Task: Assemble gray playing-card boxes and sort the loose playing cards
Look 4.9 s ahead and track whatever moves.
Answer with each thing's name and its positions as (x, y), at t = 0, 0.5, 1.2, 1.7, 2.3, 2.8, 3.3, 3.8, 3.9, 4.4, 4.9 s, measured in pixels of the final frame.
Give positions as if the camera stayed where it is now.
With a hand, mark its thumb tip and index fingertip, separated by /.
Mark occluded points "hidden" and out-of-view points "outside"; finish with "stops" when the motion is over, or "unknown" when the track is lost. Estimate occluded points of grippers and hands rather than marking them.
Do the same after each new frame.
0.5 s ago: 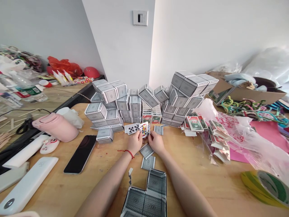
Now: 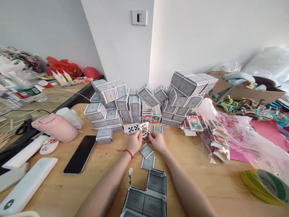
pair of gray-backed face cards: (144, 130) (143, 129) (145, 131) (145, 133) (143, 135) (142, 135) (141, 135) (142, 133) (142, 133) (144, 134) (144, 135)
left hand: (142, 133)/(142, 138) (140, 133)/(140, 138) (142, 134)/(142, 140) (143, 136)/(142, 142) (146, 136)/(145, 137) (146, 135)/(146, 133) (143, 133)/(144, 133) (140, 131)/(140, 130) (140, 131)/(140, 130) (141, 133)/(141, 133) (140, 131)/(140, 127)
right hand: (149, 135)/(148, 138) (149, 133)/(147, 136) (151, 133)/(148, 135) (149, 134)/(150, 136) (146, 136)/(149, 139) (144, 138)/(144, 138) (142, 138)/(146, 146) (145, 134)/(146, 143) (145, 135)/(146, 142) (149, 132)/(147, 133) (148, 133)/(146, 131)

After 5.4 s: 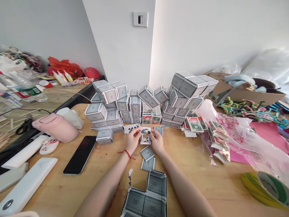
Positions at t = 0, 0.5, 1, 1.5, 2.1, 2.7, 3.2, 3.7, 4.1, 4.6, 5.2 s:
left hand: (142, 133)/(142, 128) (142, 134)/(142, 127) (142, 134)/(142, 128) (142, 134)/(141, 129) (142, 134)/(142, 129) (142, 133)/(142, 129) (142, 135)/(144, 134) stops

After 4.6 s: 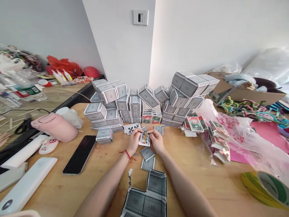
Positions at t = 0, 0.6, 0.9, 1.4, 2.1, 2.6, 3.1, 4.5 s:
right hand: (149, 135)/(148, 134) (150, 136)/(147, 134) (150, 132)/(148, 134) (148, 134)/(148, 136) (146, 139)/(148, 141) (146, 137)/(147, 140) (150, 132)/(148, 132) (146, 136)/(145, 136)

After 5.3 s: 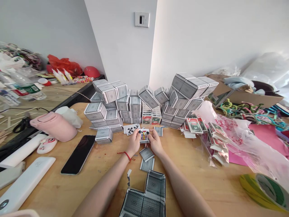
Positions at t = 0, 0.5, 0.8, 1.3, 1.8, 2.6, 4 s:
right hand: (147, 134)/(147, 133) (147, 134)/(145, 133) (147, 134)/(145, 133) (147, 135)/(146, 134) (148, 135)/(147, 134) (148, 133)/(148, 134) (145, 137)/(144, 138)

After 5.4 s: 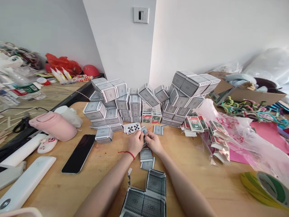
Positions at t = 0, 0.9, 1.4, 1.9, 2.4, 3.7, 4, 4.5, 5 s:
pair of gray-backed face cards: (144, 139) (143, 139) (144, 139) (146, 135) (145, 133) (146, 135) (146, 136) (146, 134) (148, 131)
left hand: (143, 134)/(143, 138) (140, 131)/(139, 136) (144, 133)/(142, 137) (145, 135)/(145, 135) (141, 133)/(141, 128) (142, 134)/(147, 129) (142, 134)/(146, 129) (141, 133)/(143, 128) (138, 130)/(137, 127)
right hand: (145, 137)/(145, 139) (145, 138)/(143, 137) (146, 134)/(147, 137) (149, 132)/(151, 135) (146, 133)/(147, 134) (149, 133)/(147, 132) (148, 132)/(146, 132) (150, 129)/(148, 130) (157, 128)/(154, 128)

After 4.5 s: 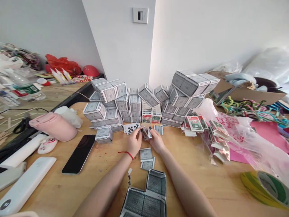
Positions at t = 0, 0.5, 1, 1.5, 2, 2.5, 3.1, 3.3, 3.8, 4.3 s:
left hand: (141, 133)/(143, 128) (138, 130)/(137, 127) (146, 137)/(145, 137) (146, 138)/(144, 127) (149, 142)/(147, 129) (149, 141)/(148, 129) stops
right hand: (150, 129)/(148, 130) (157, 128)/(154, 128) (152, 131)/(149, 128) (151, 130)/(149, 128) (149, 131)/(148, 129) (151, 130)/(150, 129) (149, 131)/(149, 130) stops

